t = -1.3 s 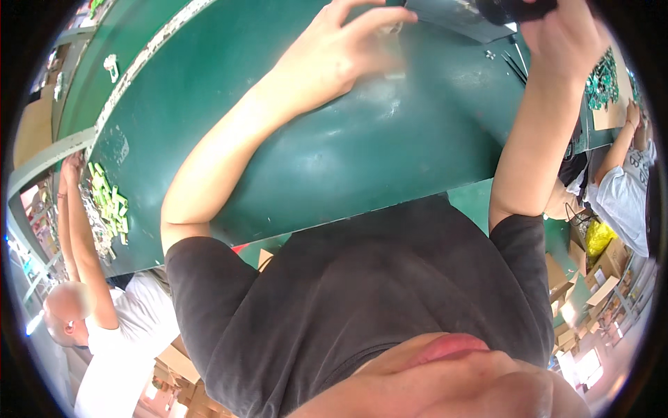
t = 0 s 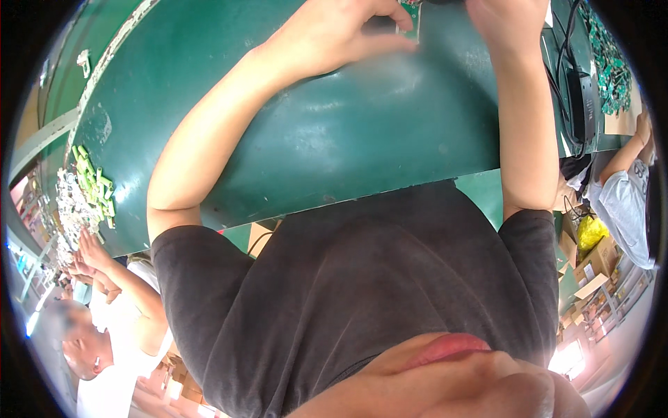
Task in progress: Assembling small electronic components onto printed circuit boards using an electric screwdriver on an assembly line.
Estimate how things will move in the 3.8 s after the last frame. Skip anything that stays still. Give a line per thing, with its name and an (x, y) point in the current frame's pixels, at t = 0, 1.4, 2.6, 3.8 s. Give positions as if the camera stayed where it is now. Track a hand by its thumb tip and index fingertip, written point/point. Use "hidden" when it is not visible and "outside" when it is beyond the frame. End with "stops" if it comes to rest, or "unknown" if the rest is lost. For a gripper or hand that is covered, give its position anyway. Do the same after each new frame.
white housing with green circuit board: (409, 19) hidden (73, 41) (73, 41)

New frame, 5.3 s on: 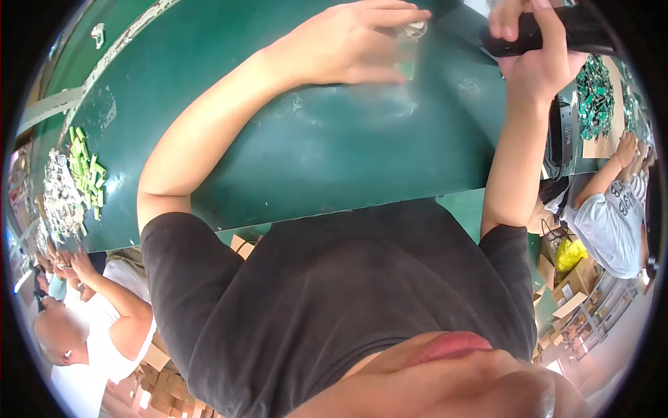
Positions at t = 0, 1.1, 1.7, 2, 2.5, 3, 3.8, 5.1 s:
black electric screwdriver: (551, 31) (535, 32) outside (450, 4) (606, 75) (544, 45) (499, 29) (497, 0)
white housing with green circuit board: hidden hidden hidden hidden (447, 24) (423, 47) (415, 52) hidden
left hand: (394, 75)/(402, 54) (405, 81)/(415, 50) outside outside (396, 48)/(400, 43) (398, 69)/(404, 44) (402, 84)/(414, 53) outside

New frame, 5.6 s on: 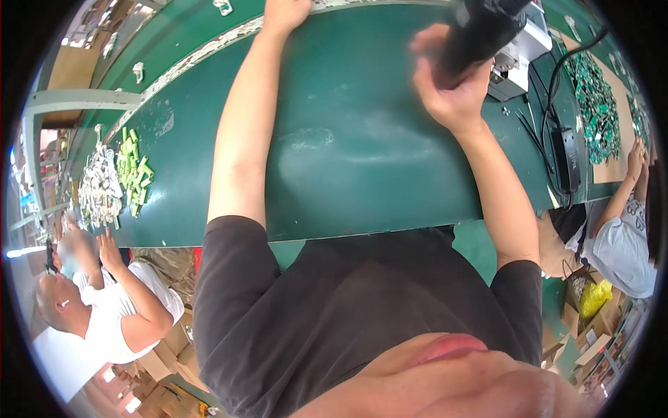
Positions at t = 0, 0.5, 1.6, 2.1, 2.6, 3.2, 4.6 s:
black electric screwdriver: (475, 40) (478, 49) (473, 32) (464, 39) (475, 37) (573, 70) (487, 71)
left hand: outside outside outside outside outside (372, 22)/(382, 9) (419, 134)/(420, 118)

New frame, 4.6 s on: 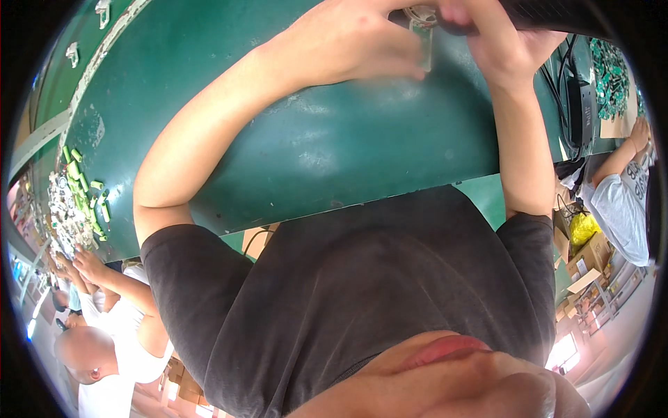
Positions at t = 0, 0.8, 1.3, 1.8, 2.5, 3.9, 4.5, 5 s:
black electric screwdriver: (538, 15) (552, 5) (543, 17) (530, 31) (516, 20) (510, 35) (500, 27) (517, 22)
white housing with green circuit board: (422, 34) hidden hidden hidden hidden hidden hidden outside
white housing with green circuit board: hidden hidden hidden (417, 31) (423, 17) (413, 37) (411, 32) (413, 16)

